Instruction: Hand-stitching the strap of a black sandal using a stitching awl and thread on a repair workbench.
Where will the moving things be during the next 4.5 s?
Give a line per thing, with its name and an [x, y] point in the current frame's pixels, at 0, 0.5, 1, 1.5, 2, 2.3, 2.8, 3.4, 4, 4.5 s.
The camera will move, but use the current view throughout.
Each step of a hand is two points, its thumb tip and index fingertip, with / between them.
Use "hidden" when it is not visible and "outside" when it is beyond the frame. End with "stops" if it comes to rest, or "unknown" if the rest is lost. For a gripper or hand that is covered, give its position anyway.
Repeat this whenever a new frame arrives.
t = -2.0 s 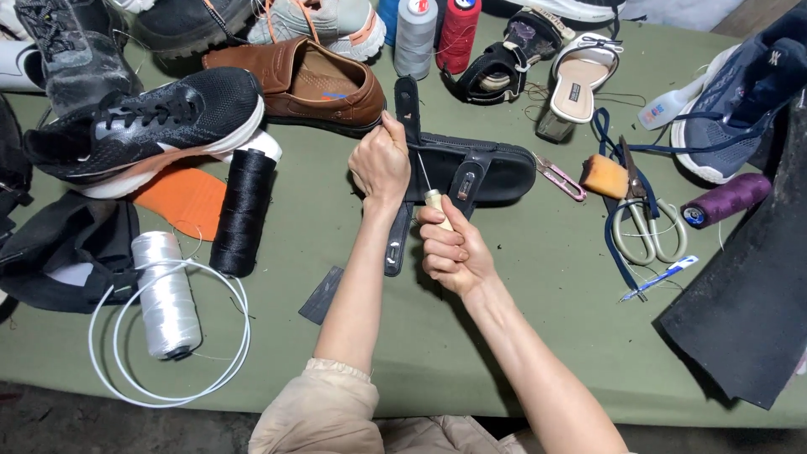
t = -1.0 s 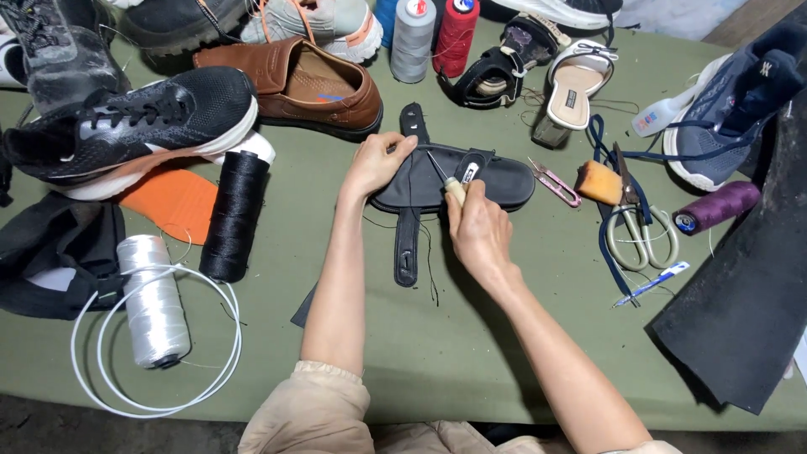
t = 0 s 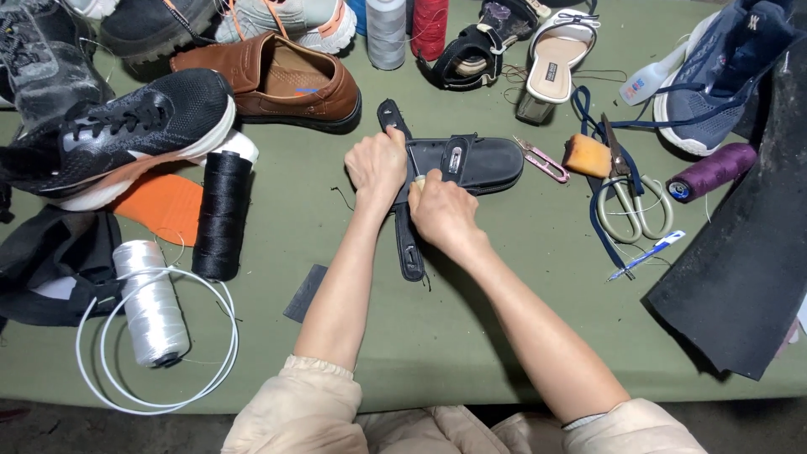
black sandal: [436, 165] [443, 169] [442, 182] [448, 187] [449, 190] [450, 194] [451, 193] [448, 166] [457, 154] [450, 138]
wooden-handled stitching awl: [420, 183] [426, 187] [429, 195] [438, 200] [442, 207] [445, 211] [446, 207] [448, 180] [446, 193] [450, 187]
left hand: [390, 128]/[387, 154] [387, 129]/[388, 152] [386, 129]/[390, 157] [392, 126]/[395, 156] [394, 127]/[397, 159] [396, 127]/[399, 159] [394, 128]/[398, 158] [402, 121]/[398, 152] [408, 149]/[404, 158] [411, 148]/[399, 147]
right hand: [411, 190]/[430, 194] [426, 195]/[437, 200] [423, 204]/[439, 208] [437, 198]/[438, 220] [436, 216]/[451, 226] [449, 206]/[446, 228] [439, 222]/[458, 227] [443, 191]/[465, 188] [442, 205]/[459, 210] [456, 189]/[447, 211]

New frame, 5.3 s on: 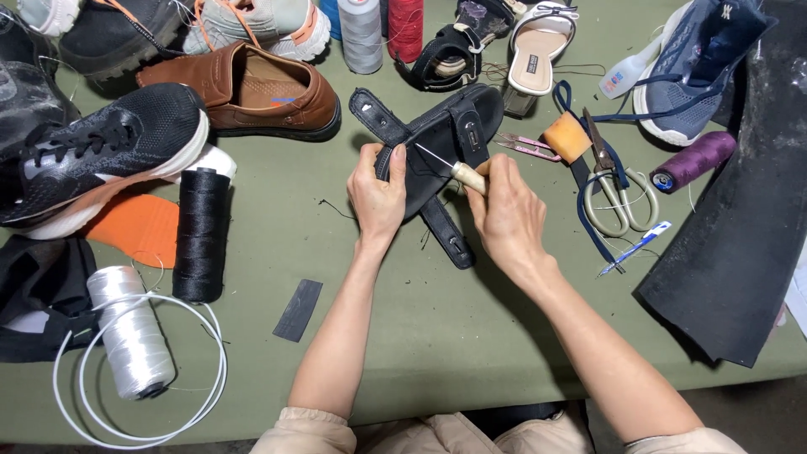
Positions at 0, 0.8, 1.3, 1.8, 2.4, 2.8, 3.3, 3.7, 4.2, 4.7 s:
black sandal: [438, 145] [438, 146] [438, 146] [443, 146] [453, 147] [461, 143] [449, 137] [438, 147] stops
wooden-handled stitching awl: [463, 174] [452, 188] [435, 196] [439, 192] [448, 201] [443, 205] [426, 192] [402, 204] [387, 202] [368, 178]
pink thread snips: [531, 148] [531, 148] [531, 148] [531, 148] [531, 148] [531, 148] [531, 148] [531, 148] [527, 143] [489, 158]
left hand: [399, 149]/[390, 153] [395, 147]/[389, 155] [393, 148]/[388, 155] [406, 152]/[390, 151] [412, 156]/[396, 143] [405, 158]/[408, 133] [410, 159]/[399, 179] [402, 172]/[397, 162] [392, 174]/[366, 138] [376, 153]/[372, 140]
right hand: [468, 192]/[481, 178] [470, 181]/[454, 215] [447, 200]/[432, 217] [437, 194]/[425, 205] [445, 209]/[448, 215] [439, 217]/[439, 211] [418, 207]/[423, 188] [458, 191]/[451, 183] [551, 158]/[549, 150] [505, 178]/[498, 160]

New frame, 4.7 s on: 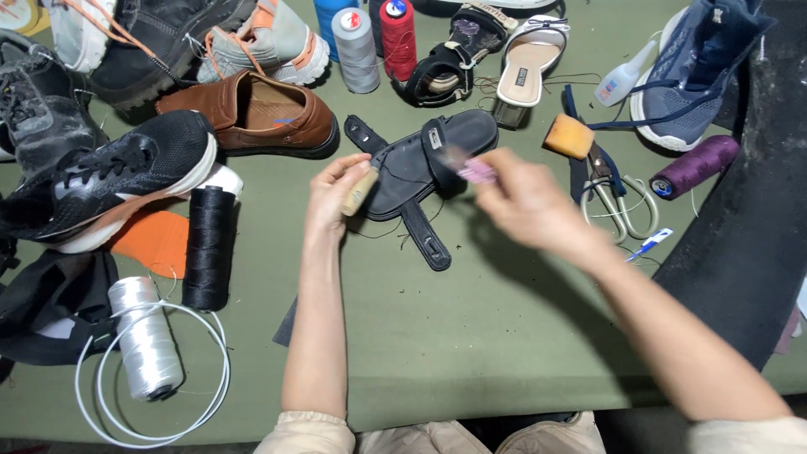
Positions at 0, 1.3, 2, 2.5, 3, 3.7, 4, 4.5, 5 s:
wooden-handled stitching awl: [361, 190] [342, 127] [341, 88] [335, 92] [342, 104] [391, 114] [389, 113] [419, 135] [334, 138]
pink thread snips: [472, 168] [407, 166] [398, 161] [398, 162] [396, 179] [406, 196] stops
left hand: [367, 166]/[364, 154] [357, 136]/[356, 126] [363, 98]/[348, 96] [357, 99]/[344, 106] [364, 105]/[352, 119] [404, 128]/[395, 121] [404, 128]/[396, 115] [429, 149]/[424, 133] [350, 131]/[344, 124]
right hand: [484, 187]/[479, 170] [416, 178]/[410, 156] [403, 170]/[398, 146] [403, 171]/[397, 148] [405, 186]/[395, 169] [416, 201]/[405, 183] [415, 200]/[405, 178] [414, 195]/[404, 178] [418, 203]/[406, 180]

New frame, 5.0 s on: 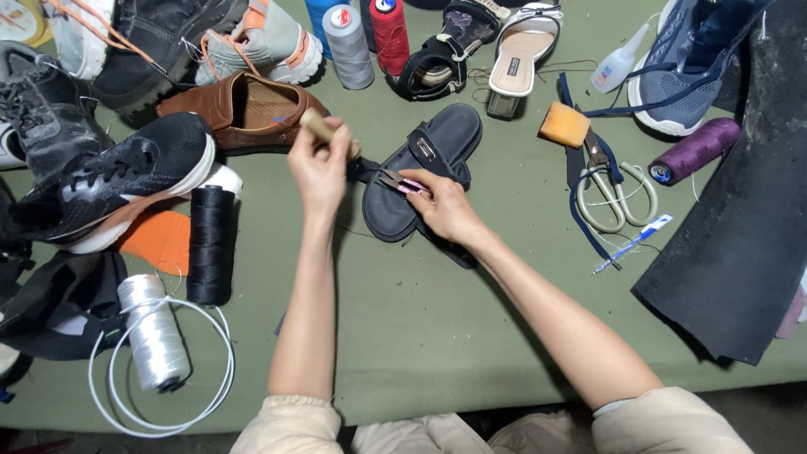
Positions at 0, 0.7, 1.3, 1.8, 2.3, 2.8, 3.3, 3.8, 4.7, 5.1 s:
black sandal: [421, 169] [421, 187] [431, 203] [415, 189] [412, 177] [416, 174] [415, 172] [417, 172] [421, 190] [424, 187]
wooden-handled stitching awl: [327, 134] [372, 226] [428, 240] [412, 235] [405, 239] [401, 241] [405, 231] [401, 237] [416, 250] [418, 241]
pink thread snips: [403, 184] [549, 203] stops
left hand: [343, 127]/[337, 120] [381, 236]/[368, 217] [403, 272]/[375, 223] [394, 215]/[355, 180] [407, 203]/[367, 164] [405, 200]/[365, 163] [404, 199]/[364, 166] [405, 199]/[367, 167] [383, 213]/[356, 201] [385, 204]/[372, 200]
right hand: [413, 196]/[401, 174] [448, 227]/[444, 230] [426, 227]/[424, 238] [403, 223]/[403, 247] [404, 225]/[408, 245] [404, 227]/[409, 248] [394, 237]/[412, 247] [399, 230]/[403, 251] [422, 236]/[416, 260] [421, 237]/[413, 248]

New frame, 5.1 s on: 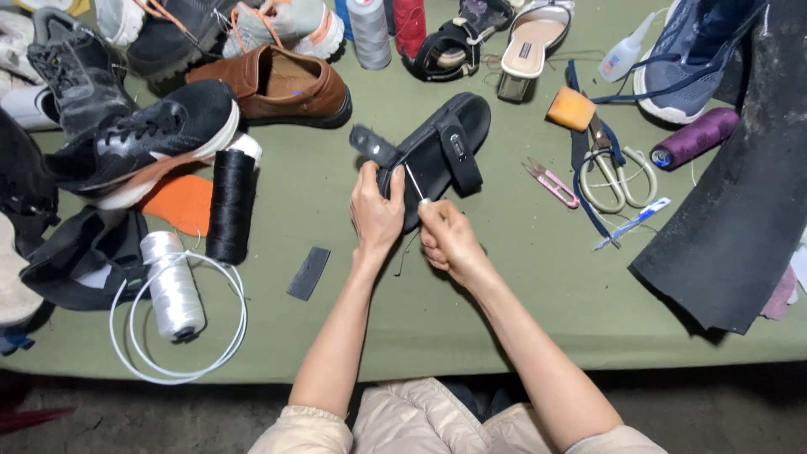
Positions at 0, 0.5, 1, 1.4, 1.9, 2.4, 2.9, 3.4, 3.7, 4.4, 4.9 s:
wooden-handled stitching awl: [426, 206] [426, 203] [424, 214] [424, 217] [416, 217] [408, 208] [388, 237] [381, 232] [375, 231] [364, 219] [360, 217]
pink thread snips: [552, 184] [552, 184] [552, 184] [552, 184] [552, 184] [552, 184] [552, 184] [540, 175] [543, 169] [418, 182] [417, 178]
left hand: [397, 169]/[384, 166] [396, 162]/[390, 161] [395, 164]/[391, 163] [397, 166]/[391, 167] [397, 169]/[394, 173] [388, 169]/[359, 166] [399, 191]/[395, 189] [394, 192]/[394, 182] [391, 191]/[390, 180] [388, 185]/[389, 178] [387, 185]/[390, 178]
right hand: [429, 202]/[421, 212] [418, 196]/[420, 223] [427, 201]/[429, 226] [415, 212]/[419, 240] [416, 207]/[412, 234] [396, 214]/[395, 225] [408, 240]/[411, 236] [544, 191]/[560, 180] [532, 188]/[543, 174] [419, 191]/[421, 175] [416, 183]/[416, 169]

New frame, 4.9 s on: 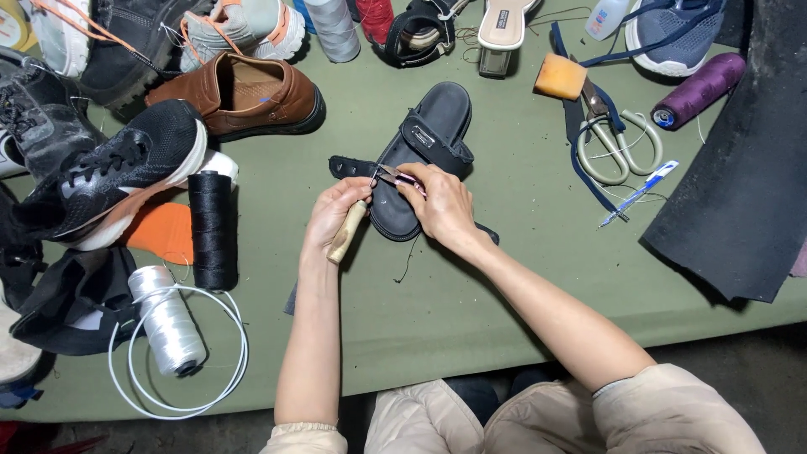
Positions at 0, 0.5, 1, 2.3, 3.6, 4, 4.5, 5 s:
wooden-handled stitching awl: [351, 224] [353, 227] [363, 234] [356, 225] [536, 230] [536, 230] hidden hidden
pink thread snips: [402, 179] [402, 181] [402, 180] [458, 181] [536, 163] [559, 150] [428, 188] [434, 180]
left hand: [371, 192]/[374, 183] [372, 193]/[371, 183] [376, 195]/[373, 185] [350, 188]/[351, 171] [382, 180]/[379, 174] [384, 175]/[367, 188] [351, 177]/[350, 182] [296, 186]/[307, 196]
right hand: [400, 187]/[399, 172] [402, 188]/[399, 172] [406, 188]/[401, 174] [452, 187]/[446, 173] [551, 185]/[559, 162] [570, 161]/[571, 154] [436, 205]/[429, 202] [425, 196]/[444, 197]

